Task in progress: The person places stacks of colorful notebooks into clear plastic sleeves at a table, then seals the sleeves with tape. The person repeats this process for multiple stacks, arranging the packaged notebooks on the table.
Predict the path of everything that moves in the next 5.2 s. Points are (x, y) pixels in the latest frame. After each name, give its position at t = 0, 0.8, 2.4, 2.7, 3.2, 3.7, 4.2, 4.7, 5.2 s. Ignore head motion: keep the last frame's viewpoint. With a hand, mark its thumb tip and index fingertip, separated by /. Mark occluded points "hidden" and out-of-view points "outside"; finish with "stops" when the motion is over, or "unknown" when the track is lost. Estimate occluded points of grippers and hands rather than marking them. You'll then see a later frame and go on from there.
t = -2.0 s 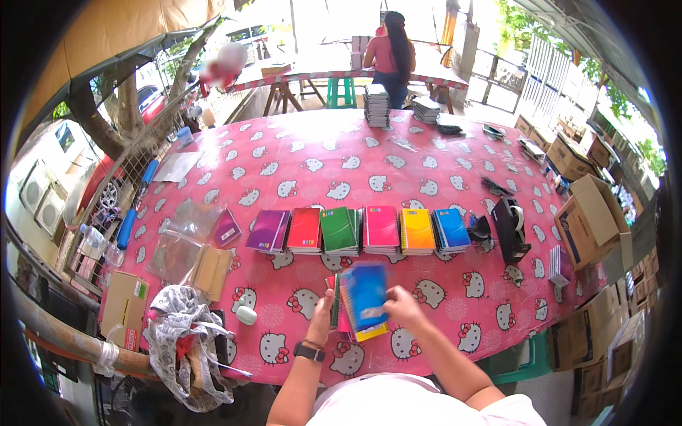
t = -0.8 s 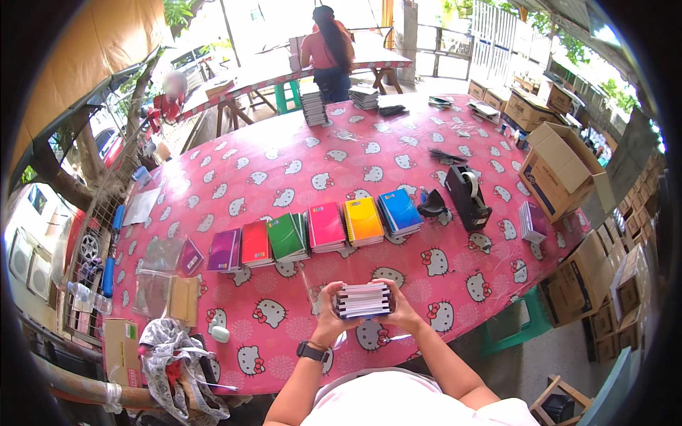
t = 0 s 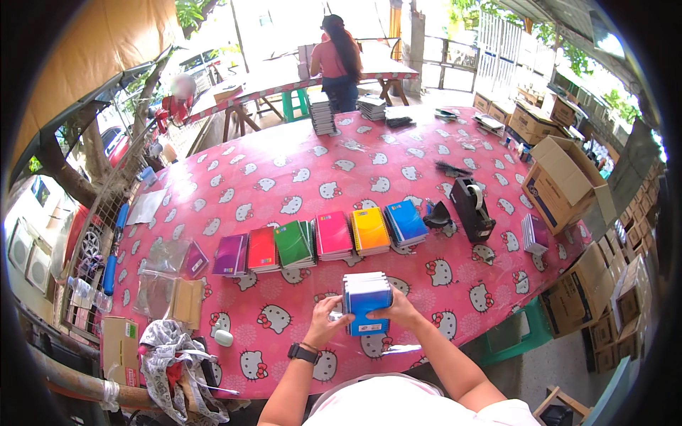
stack of colorful spiral notebooks: (368, 305) (364, 311) (355, 306) (348, 310) (352, 305) (353, 306) stops
clear plastic sleeve: (368, 322) (368, 322) (368, 322) (377, 318) (361, 307) (356, 299) (357, 308) (359, 305) (361, 304)
left hand: (354, 321)/(341, 292) (334, 359)/(322, 336) (357, 300)/(353, 302) (344, 307)/(322, 310) (352, 310)/(330, 306) (357, 318)/(328, 309) (359, 319)/(330, 308) (354, 316)/(330, 308) (344, 316)/(333, 306)
right hand: (369, 315)/(370, 286) (363, 311)/(364, 303) (408, 297)/(414, 288) (410, 304)/(415, 297) (363, 348)/(351, 334) (356, 264)/(354, 258) (359, 288)/(359, 272) (366, 283)/(370, 263) (369, 315)/(364, 292)

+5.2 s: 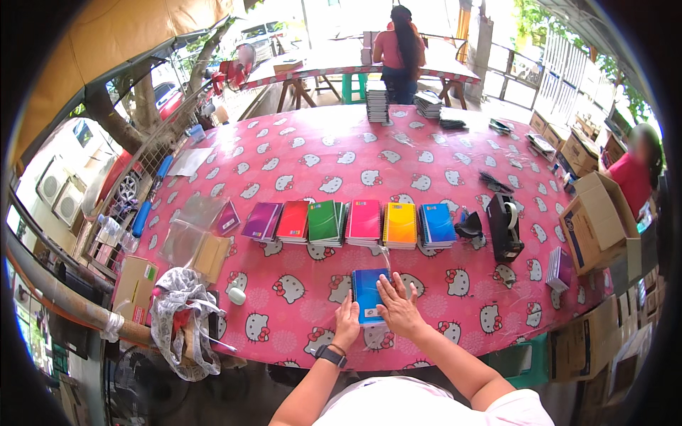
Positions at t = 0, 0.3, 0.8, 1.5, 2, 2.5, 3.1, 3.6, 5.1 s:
left hand: (356, 303)/(348, 291) (346, 292)/(347, 288) (359, 291)/(347, 279) (333, 307)/(326, 297) (377, 307)/(346, 279) (357, 313)/(356, 303) (368, 315)/(362, 289) (372, 316)/(369, 286) (369, 304)/(337, 270)
right hand: (380, 307)/(381, 284) (377, 310)/(375, 284) (377, 311)/(374, 286) (375, 307)/(375, 279) (360, 296)/(368, 294) (368, 297)/(368, 299) (378, 324)/(373, 286) (371, 340)/(361, 325) (407, 305)/(415, 285)

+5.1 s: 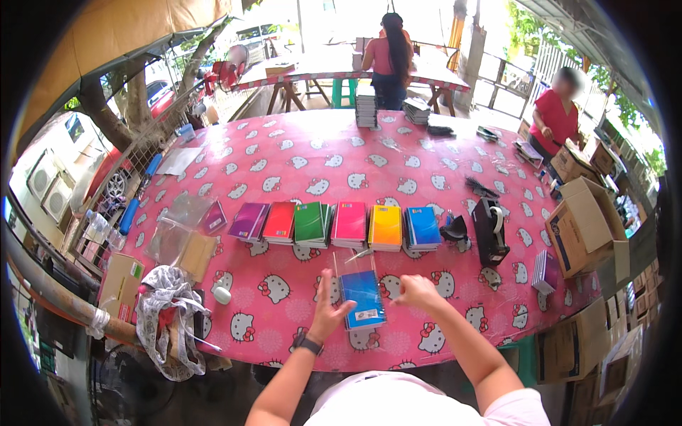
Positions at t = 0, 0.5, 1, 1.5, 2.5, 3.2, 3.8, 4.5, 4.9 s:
stack of colorful spiral notebooks: (361, 299) (378, 301) (380, 311) (375, 308) (370, 309) (377, 308) (373, 308) (373, 308) (379, 306)
clear plastic sleeve: (359, 294) (378, 297) (380, 306) (376, 304) (372, 301) (379, 303) stops
left hand: (354, 304)/(323, 269) (381, 325)/(365, 289) (382, 335)/(360, 288) (362, 333)/(340, 284) (341, 335)/(358, 312) (351, 338)/(380, 317) (352, 340)/(381, 317) (369, 328)/(378, 307) (376, 329)/(371, 285)
right hand: (392, 306)/(400, 286) (380, 320)/(390, 276) (378, 333)/(392, 291) (386, 336)/(405, 288) (395, 343)/(374, 325) (503, 243)/(506, 244) (439, 259)/(436, 265) (379, 325)/(378, 316) (382, 294)/(381, 291)

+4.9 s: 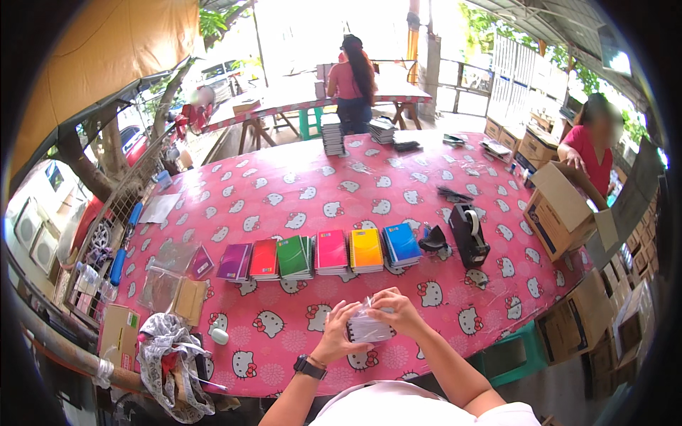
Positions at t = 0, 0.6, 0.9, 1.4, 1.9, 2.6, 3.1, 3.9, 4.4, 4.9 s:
stack of colorful spiral notebooks: (370, 325) (367, 330) (369, 330) (368, 330) (374, 330) (371, 329) (400, 313) (391, 328) (385, 318) (386, 315)
clear plastic sleeve: (370, 322) (367, 328) (368, 328) (368, 328) (374, 328) (370, 328) (403, 311) (391, 323) (385, 314) (384, 310)
left hand: (371, 347)/(360, 306) (365, 333)/(362, 324) (359, 333)/(344, 311) (387, 356)/(376, 324) (386, 354)/(382, 321) (378, 352)/(353, 321) (392, 335)/(373, 290) (379, 317)/(369, 290) (392, 342)/(365, 294) (361, 329)/(362, 317)
right hand: (370, 314)/(369, 311) (369, 340)/(372, 329) (364, 321)/(367, 314) (481, 241)/(485, 245) (449, 271)/(446, 273) (376, 311)/(384, 312) (407, 350)/(405, 339) (419, 324)/(418, 288) (393, 334)/(398, 298) (405, 337)/(399, 320)

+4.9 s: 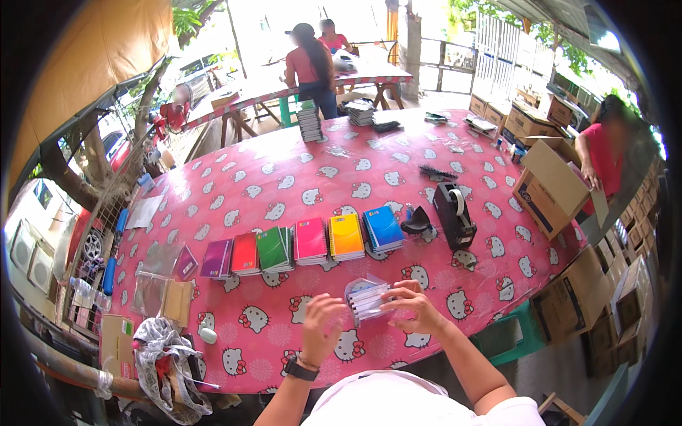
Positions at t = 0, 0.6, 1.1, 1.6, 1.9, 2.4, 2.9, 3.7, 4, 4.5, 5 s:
clear plastic sleeve: (368, 299) (376, 304) (380, 300) (379, 299) (376, 300) (375, 299) (375, 303) (379, 307) (374, 310) (376, 305) (379, 304)
left hand: (344, 320)/(344, 308) (356, 342)/(375, 312) (364, 339)/(386, 310) (365, 339)/(384, 308) (365, 344)/(383, 308) (366, 313)/(350, 281) (366, 307)/(365, 290) (371, 317)/(374, 306) (370, 308)/(361, 288) (390, 336)/(379, 310) (398, 335)/(381, 305)
right hand: (392, 325)/(383, 309) (407, 332)/(380, 322) (479, 225)/(482, 224) (457, 252)/(456, 254) (389, 281)/(393, 284) (393, 290)/(396, 280) (373, 299)/(368, 288) (379, 322)/(380, 300) (375, 320)/(382, 306) (373, 294)/(372, 287) (466, 223)/(468, 227)

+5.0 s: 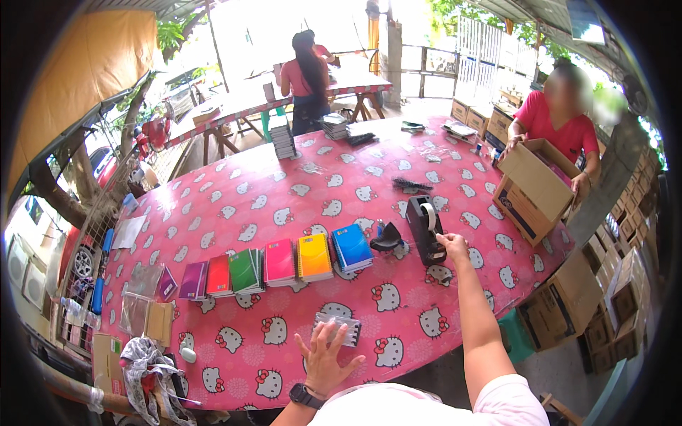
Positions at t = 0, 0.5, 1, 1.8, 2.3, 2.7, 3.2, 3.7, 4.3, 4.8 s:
stack of colorful spiral notebooks: (338, 330) (337, 330) (339, 330) (374, 326) (465, 243) stops
clear plastic sleeve: (338, 329) (336, 329) (339, 330) (374, 326) (465, 243) stops
clear plastic sleeve: hidden hidden hidden hidden hidden (123, 314) (127, 314) (131, 311) (183, 308) (307, 339)
left hand: (364, 357)/(345, 328) (363, 358)/(347, 328) (364, 350)/(354, 317) (375, 318)/(354, 284) (318, 335)/(317, 326) (244, 374)/(241, 368) (217, 377)/(219, 376) (225, 378)/(225, 376) (201, 339)/(196, 324) (259, 345)/(258, 343)
right hand: (439, 235)/(442, 239) (376, 286)/(377, 289) (338, 324)/(350, 304) (381, 334)/(386, 311) (505, 234)/(513, 234) (252, 294)/(248, 293) (151, 328)/(152, 324) (143, 300)/(144, 301) (223, 360)/(216, 354) (329, 350)/(319, 327)

